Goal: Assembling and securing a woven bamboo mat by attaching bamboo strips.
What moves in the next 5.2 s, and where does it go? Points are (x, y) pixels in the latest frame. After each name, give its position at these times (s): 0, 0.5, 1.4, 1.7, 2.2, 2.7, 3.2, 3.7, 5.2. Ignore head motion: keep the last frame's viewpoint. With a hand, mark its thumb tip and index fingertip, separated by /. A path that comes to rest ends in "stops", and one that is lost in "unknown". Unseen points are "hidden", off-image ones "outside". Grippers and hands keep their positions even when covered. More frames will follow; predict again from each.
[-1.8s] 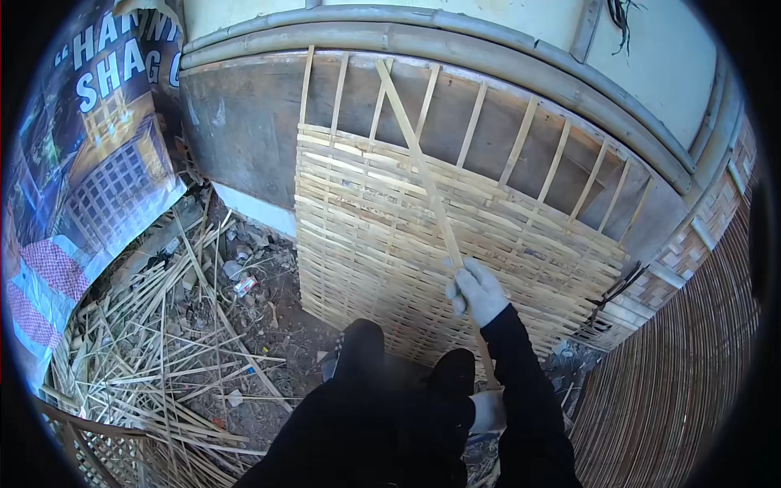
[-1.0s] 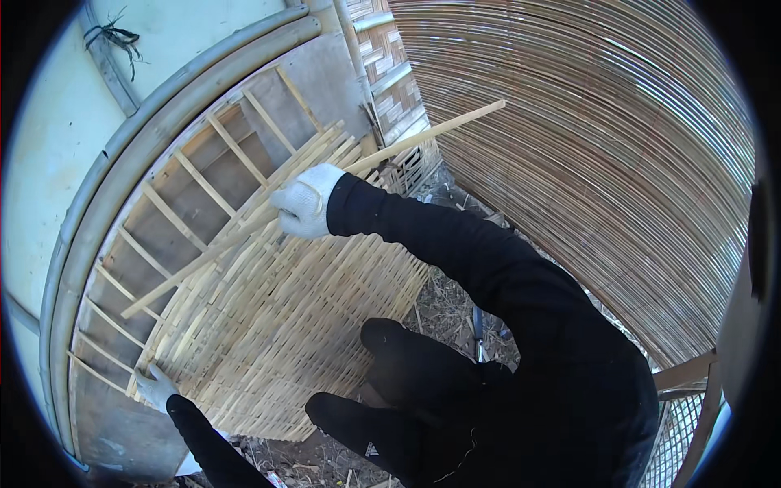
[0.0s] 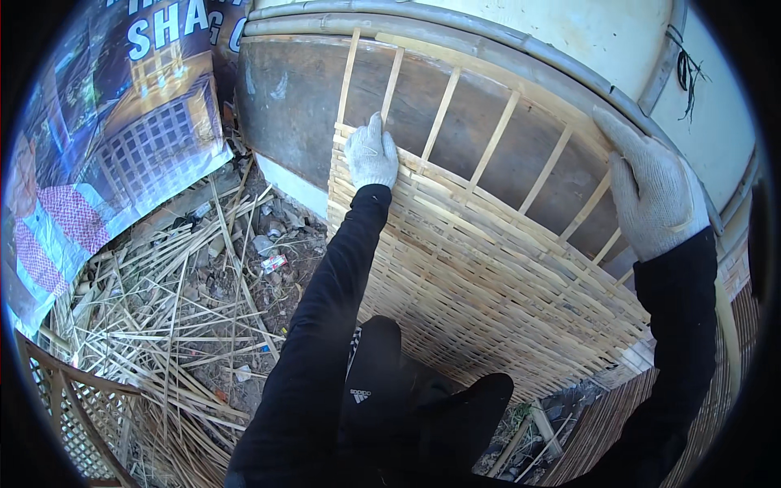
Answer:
long bamboo strip: (592, 132) (567, 62) (569, 124) (574, 85) (579, 104) (580, 129) (586, 137) (589, 129) (598, 127)
woven bamboo mat: (470, 268) (469, 257) (458, 251) (465, 255) (461, 252) (461, 250) (474, 258) (497, 265) (497, 265)
left hand: (386, 133)/(376, 116) (370, 136)/(358, 121) (357, 119)/(346, 112) (336, 127)/(323, 121) (348, 109)/(337, 105) (351, 107)/(340, 101) (362, 112)/(340, 92) (580, 121)/(559, 108) (570, 93)/(559, 90)
right hand: (627, 158)/(609, 112) (612, 74)/(599, 58) (603, 138)/(589, 113) (601, 101)/(585, 80) (596, 114)/(584, 95) (596, 142)/(584, 119) (642, 186)/(641, 157) (660, 192)/(663, 166) (694, 220)/(697, 201)

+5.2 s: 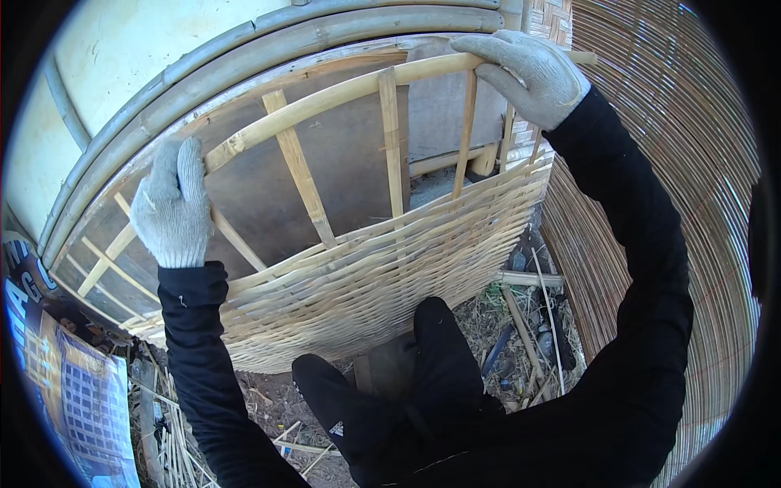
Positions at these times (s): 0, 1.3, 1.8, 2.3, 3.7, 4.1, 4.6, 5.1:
long bamboo strip: (242, 140) (255, 141) (261, 138) (223, 190) (200, 228) (233, 197) (239, 218) (235, 250)
woven bamboo mat: (354, 274) (354, 274) (354, 274) (354, 274) (318, 300) (327, 286) stops
left hand: (192, 145)/(190, 149) (173, 172)/(173, 174) (185, 147)/(184, 147) (206, 177)/(164, 136) (90, 307)/(83, 306) (77, 302)/(88, 305) (84, 301)/(92, 302) (96, 310)/(96, 314)
right hand: (483, 68)/(467, 43) (498, 44)/(493, 31) (543, 64)/(546, 52) (527, 79)/(522, 58) (563, 75)/(552, 69) (553, 77)/(543, 79) (553, 93)/(542, 97) (543, 101)/(545, 100)

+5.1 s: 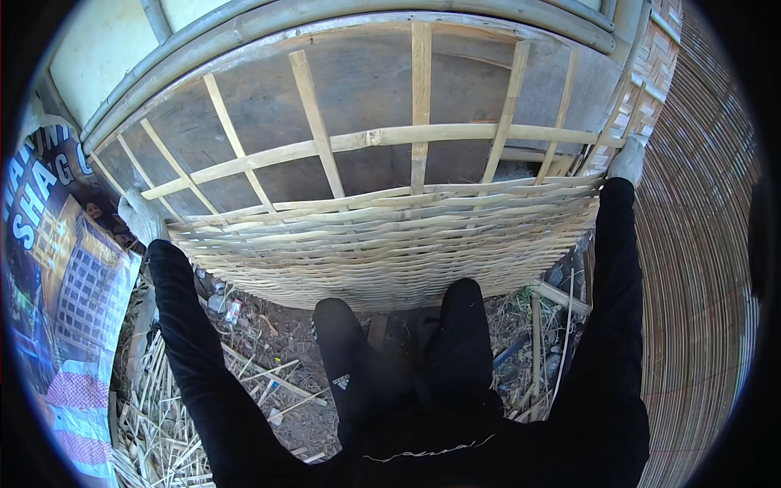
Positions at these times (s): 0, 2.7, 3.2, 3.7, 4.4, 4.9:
long bamboo strip: (372, 138) (331, 164) stops
woven bamboo mat: (384, 232) (290, 383) stops
long bamboo strip: hidden hidden hidden (146, 482) (202, 423) (268, 372)

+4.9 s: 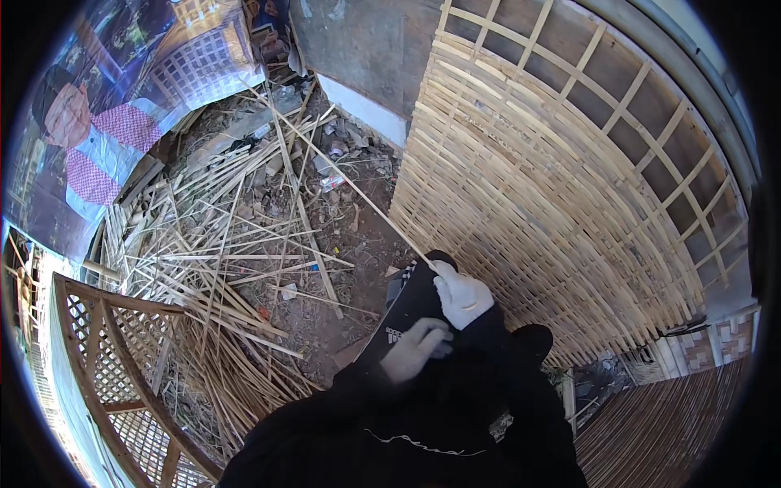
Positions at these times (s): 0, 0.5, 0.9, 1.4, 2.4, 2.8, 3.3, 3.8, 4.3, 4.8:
long bamboo strip: (384, 217) (362, 246) (375, 234) (381, 220) (405, 233) (395, 239) (388, 239) (155, 167) (354, 155) (417, 177)
left hand: (439, 327)/(441, 320) (307, 186)/(319, 196) (333, 188)/(348, 201) (319, 172)/(338, 171) (333, 171)/(352, 169) (316, 169)/(353, 194) (256, 163)/(307, 200) unknown
right hand: (440, 282)/(437, 271) (496, 326)/(497, 310) (510, 335)/(511, 325) (526, 352)/(526, 356) (551, 373)/(559, 372) (545, 378)/(554, 375) (549, 359)/(557, 351) (544, 325)/(555, 314) (506, 317)/(516, 304) (504, 317)/(512, 306)

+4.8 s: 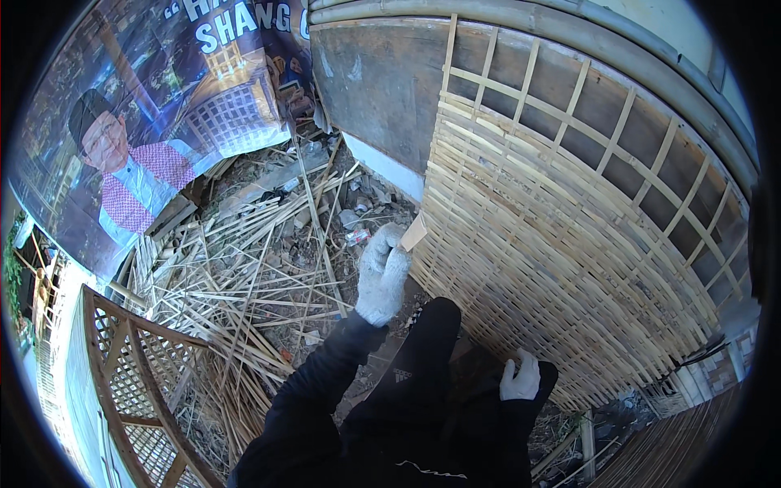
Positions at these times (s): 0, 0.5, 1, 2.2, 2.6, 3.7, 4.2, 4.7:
long bamboo strip: (412, 234) (417, 226) (513, 301) (430, 285) (425, 288) (418, 304) (368, 206) (387, 199)
left hand: (404, 247)/(404, 253) (415, 249)/(418, 254) (484, 305)/(476, 293) (403, 268)/(416, 261) (395, 266)/(408, 262) (421, 311)/(412, 305) (305, 87)/(329, 125) (344, 81)/(352, 110)
right hand: (513, 362)/(522, 351) (513, 357)/(519, 346) (561, 304)/(561, 294) (556, 386)/(547, 382) (550, 389)/(537, 388) (492, 374)/(500, 366) (471, 457)/(471, 461) (479, 442)/(480, 447)

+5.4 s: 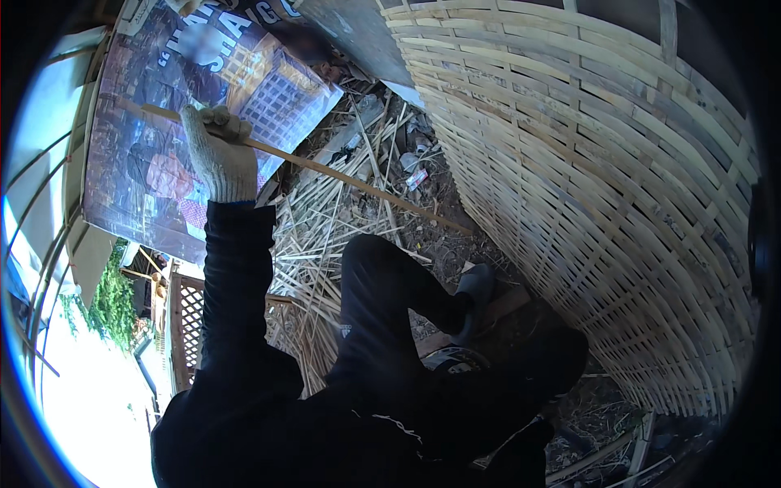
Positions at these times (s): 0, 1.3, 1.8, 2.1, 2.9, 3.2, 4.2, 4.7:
long bamboo strip: (311, 166) (268, 201) (306, 192) (299, 193) (272, 208) (272, 218) (254, 202) (254, 212)
dark-bladed machete: hidden (358, 212) (450, 245) (411, 216) (394, 217) (382, 215) (344, 194) (352, 190)
left hand: (191, 106)/(216, 117) (206, 181)/(251, 195) (233, 166)/(277, 179) (225, 165)/(275, 180) (204, 194)/(243, 202) (207, 199)/(247, 214) (185, 202)/(219, 202) (183, 205)/(214, 213)
right hand: (544, 417)/(545, 422) (390, 289)/(397, 260) (448, 310)/(460, 302) (426, 285)/(438, 276) (376, 284)/(388, 274) (396, 283)/(405, 273) (376, 270)/(384, 251) (374, 268)/(379, 255)

